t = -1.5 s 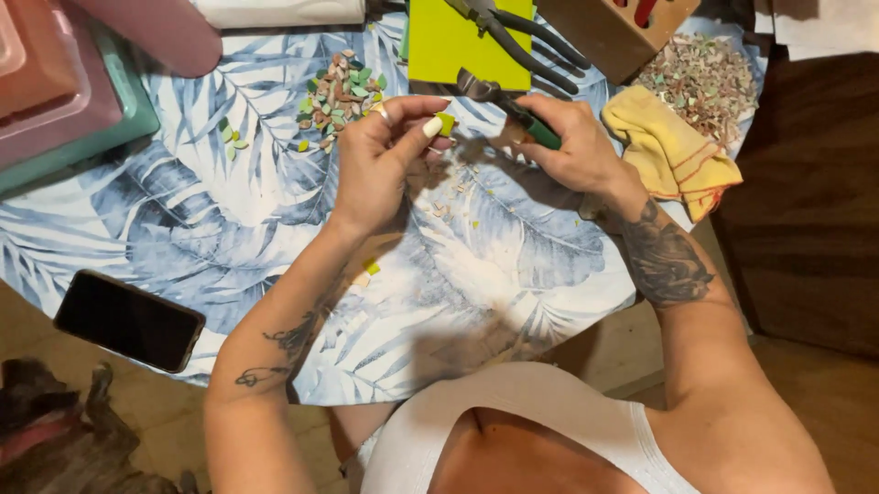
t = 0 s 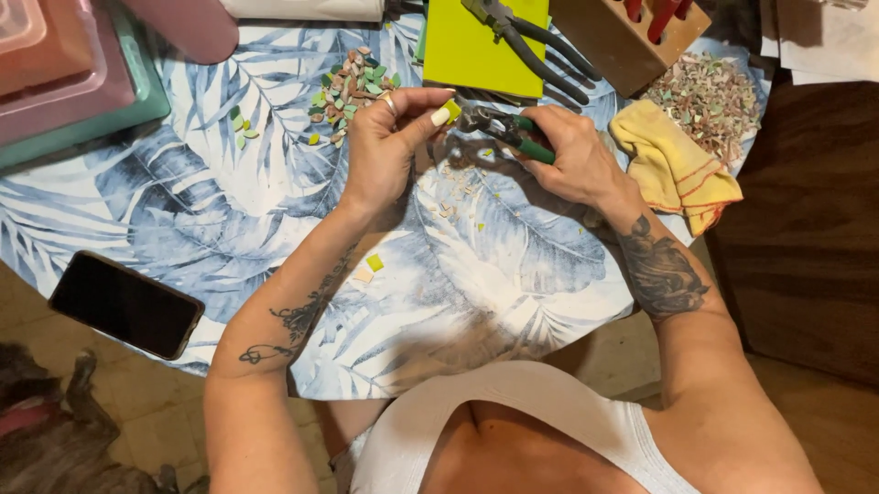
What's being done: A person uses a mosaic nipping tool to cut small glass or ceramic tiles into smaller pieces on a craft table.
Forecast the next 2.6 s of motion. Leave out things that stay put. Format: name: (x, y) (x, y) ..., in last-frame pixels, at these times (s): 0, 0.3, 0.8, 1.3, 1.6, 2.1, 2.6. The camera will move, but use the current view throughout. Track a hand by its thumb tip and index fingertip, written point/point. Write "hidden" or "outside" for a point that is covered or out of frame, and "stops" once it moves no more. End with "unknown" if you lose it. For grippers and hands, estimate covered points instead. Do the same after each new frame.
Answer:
left hand: (444, 116)/(447, 96) (444, 113)/(446, 97) (447, 117)/(448, 102) (446, 120)/(449, 109) (445, 116)/(448, 103) (447, 117)/(450, 105) (440, 121)/(451, 114)
right hand: (521, 153)/(519, 121) (520, 154)/(518, 129) (528, 151)/(524, 128) (521, 145)/(537, 148) (532, 148)/(526, 132) (531, 151)/(523, 124) (534, 149)/(526, 133)

